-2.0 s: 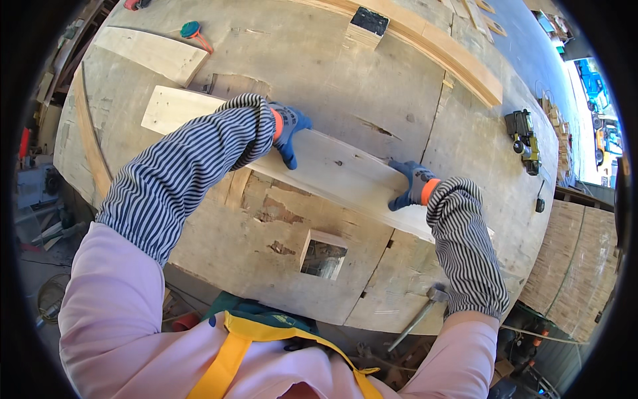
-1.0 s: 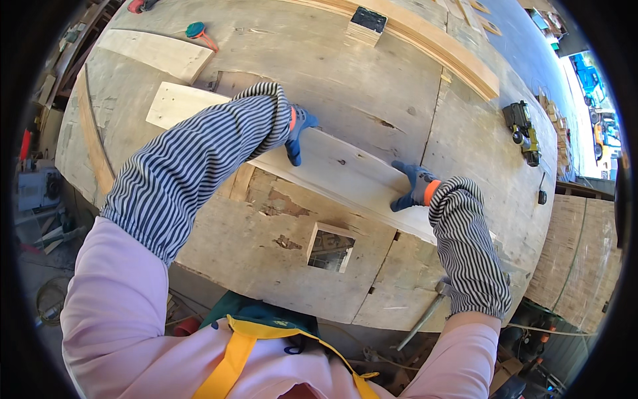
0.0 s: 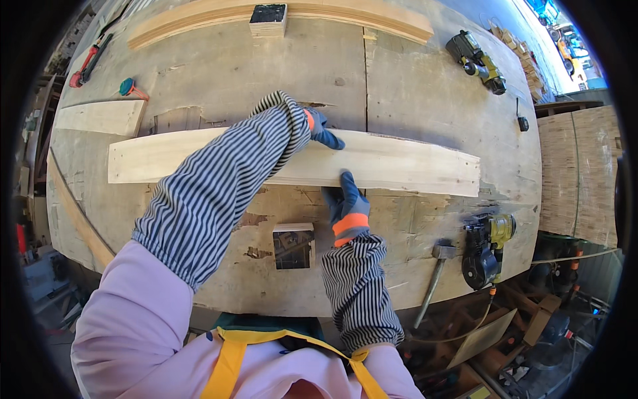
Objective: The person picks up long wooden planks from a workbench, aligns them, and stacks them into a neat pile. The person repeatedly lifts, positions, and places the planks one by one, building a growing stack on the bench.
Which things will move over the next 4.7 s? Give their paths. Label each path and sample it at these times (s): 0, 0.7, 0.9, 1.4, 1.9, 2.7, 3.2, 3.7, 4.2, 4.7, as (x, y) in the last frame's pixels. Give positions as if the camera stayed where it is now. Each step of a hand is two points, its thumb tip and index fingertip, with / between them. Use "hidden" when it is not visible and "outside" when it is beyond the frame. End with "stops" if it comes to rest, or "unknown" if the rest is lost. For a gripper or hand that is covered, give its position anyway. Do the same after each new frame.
stack of pale curved wooden planks: (304, 160) (309, 170) (305, 173) (299, 194) (274, 196) (253, 197) (264, 199) (260, 180) (270, 168) (255, 163)
left hand: (339, 150)/(317, 128) (331, 173)/(317, 124) (328, 189)/(315, 135) (327, 217)/(323, 168) (325, 213)/(326, 173) (206, 220)/(213, 174) (208, 226)/(211, 177) (196, 202)/(215, 151) (202, 169)/(214, 126) (207, 161)/(207, 114)
right hand: (346, 174)/(345, 171) (337, 186)/(334, 189) (335, 195)/(327, 205) (333, 211)/(324, 222) (347, 223)/(347, 170) (367, 222)/(360, 174) (365, 223)/(352, 175) (364, 194)/(345, 143) (366, 162)/(348, 127) (292, 147)/(301, 124)

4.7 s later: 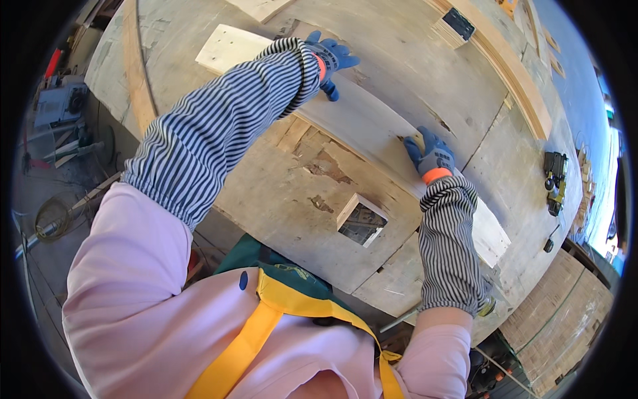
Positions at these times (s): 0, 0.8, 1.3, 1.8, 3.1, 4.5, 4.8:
stack of pale curved wooden planks: (369, 130) (358, 101) (354, 89) (366, 87) (316, 77) (360, 110) (360, 110)
wooden block with black top: (361, 221) (361, 221) (361, 221) (361, 221) (361, 221) (356, 217) (357, 202)
left hand: (331, 98)/(355, 57) (330, 124)/(331, 128) (338, 131)/(336, 134) (352, 128)/(350, 129) (236, 88)/(236, 79) (221, 132)/(219, 118) (284, 213)/(288, 181)
right hand: (406, 142)/(422, 127) (344, 69)/(354, 68) (339, 67)/(352, 73) (354, 71)/(372, 77) (215, 36)/(218, 35) (339, 236)/(383, 208) (342, 206)/(391, 198)

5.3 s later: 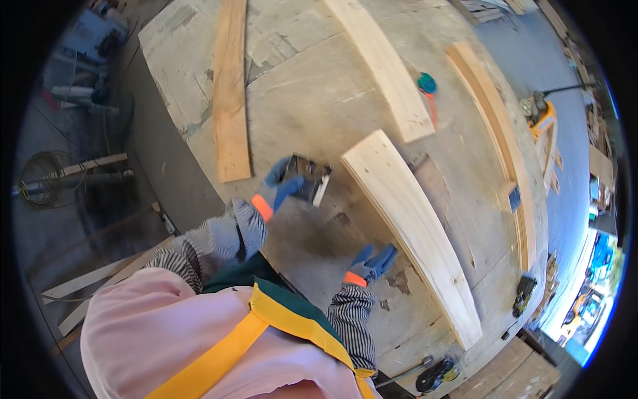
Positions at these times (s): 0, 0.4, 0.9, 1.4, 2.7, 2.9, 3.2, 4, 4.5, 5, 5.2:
wooden block with black top: (307, 181) (329, 128) (344, 139) (337, 135) (362, 138) (362, 139) (349, 121) (349, 124) (305, 100) stops
left hand: (299, 180)/(297, 160) (321, 129)/(311, 112) (340, 143)/(329, 122) (333, 134)/(324, 118) (356, 127)/(347, 119) (357, 132)/(345, 122) (343, 113)/(333, 108) (343, 115)/(330, 106) (345, 191)/(342, 156) (355, 190)/(364, 164) (355, 187)/(363, 163)
right hand: (368, 245)/(392, 244) (371, 249)/(392, 251) (372, 249)/(393, 249) (370, 248)/(392, 251) (379, 250)/(399, 252) (377, 245)/(399, 246) (375, 245)/(398, 247) (374, 247)/(396, 248) (361, 239)/(395, 232) (379, 200)/(392, 150) (379, 199)/(392, 149)

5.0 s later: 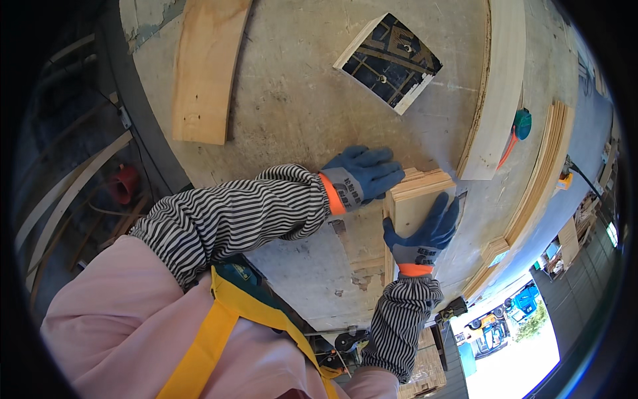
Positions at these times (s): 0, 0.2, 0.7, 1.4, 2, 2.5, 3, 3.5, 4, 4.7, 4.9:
stack of pale curved wooden planks: (417, 244) (416, 244) (415, 243) (404, 265) (399, 268) (399, 255) (396, 263) (395, 304) outside outside outside
left hand: (372, 195)/(402, 176) (373, 194)/(401, 176) (373, 192)/(399, 177) (419, 251)/(449, 252) (415, 275)/(425, 257) (417, 261)/(418, 237) (398, 282)/(419, 258) (371, 335)/(403, 330) outside outside outside
right hand: (392, 220)/(447, 193) (393, 220)/(448, 195) (390, 222)/(443, 194) (360, 296)/(364, 291) (369, 284)/(369, 272) (395, 267)/(388, 256) (383, 278)/(384, 265) (370, 313)/(378, 302) (377, 398)/(396, 393) outside outside

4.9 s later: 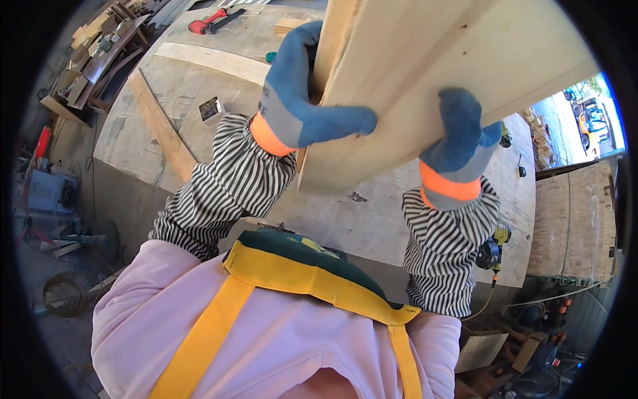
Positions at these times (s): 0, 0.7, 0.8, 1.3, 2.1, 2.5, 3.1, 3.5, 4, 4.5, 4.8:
stack of pale curved wooden planks: (399, 80) (333, 97) (345, 99) (342, 100) (437, 127) (405, 157) (370, 175) (355, 179) (354, 179) (344, 173) (341, 170)
left hand: (367, 124)/(335, 35) (295, 171)/(292, 102) (299, 178)/(287, 91) (294, 195)/(293, 127) (391, 136)/(416, 74) (390, 148)/(394, 137) (366, 163)/(368, 158) (350, 164)/(355, 158) (361, 160)/(365, 144) (329, 171)/(333, 146) (335, 171)/(339, 148)
right hand: (407, 90)/(439, 63) (330, 162)/(396, 73) (335, 168)/(408, 81) (328, 200)/(412, 102) (439, 148)/(448, 132) (418, 164)/(412, 164) (389, 176)/(382, 180) (371, 178)/(364, 183) (375, 179)/(366, 186) (378, 176)/(367, 184) (385, 208)/(381, 213)

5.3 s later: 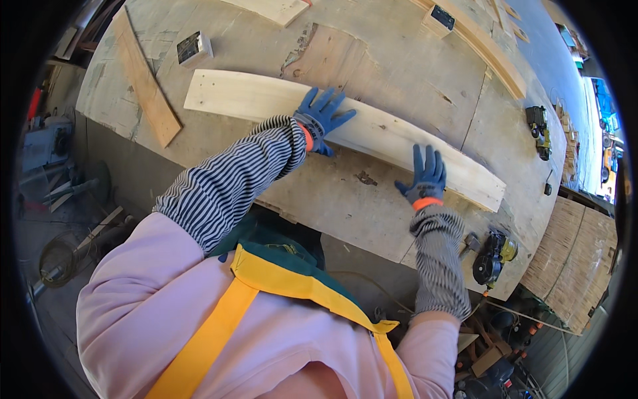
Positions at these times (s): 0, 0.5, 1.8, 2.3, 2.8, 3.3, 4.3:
stack of pale curved wooden planks: (359, 127) (360, 127) (348, 121) (325, 112) (279, 103) (261, 95) (365, 145)
left hand: (331, 148)/(353, 109) (321, 139)/(344, 107) (310, 135)/(343, 102) (310, 140)/(316, 97) (228, 114)/(215, 112) (236, 119)/(222, 111) (327, 120)/(335, 94)
right hand: (397, 184)/(418, 145) (413, 173)/(417, 126) (416, 171)/(419, 128) (411, 180)/(422, 129) (249, 126)/(245, 73) (239, 115)/(228, 74) (364, 165)/(351, 170)

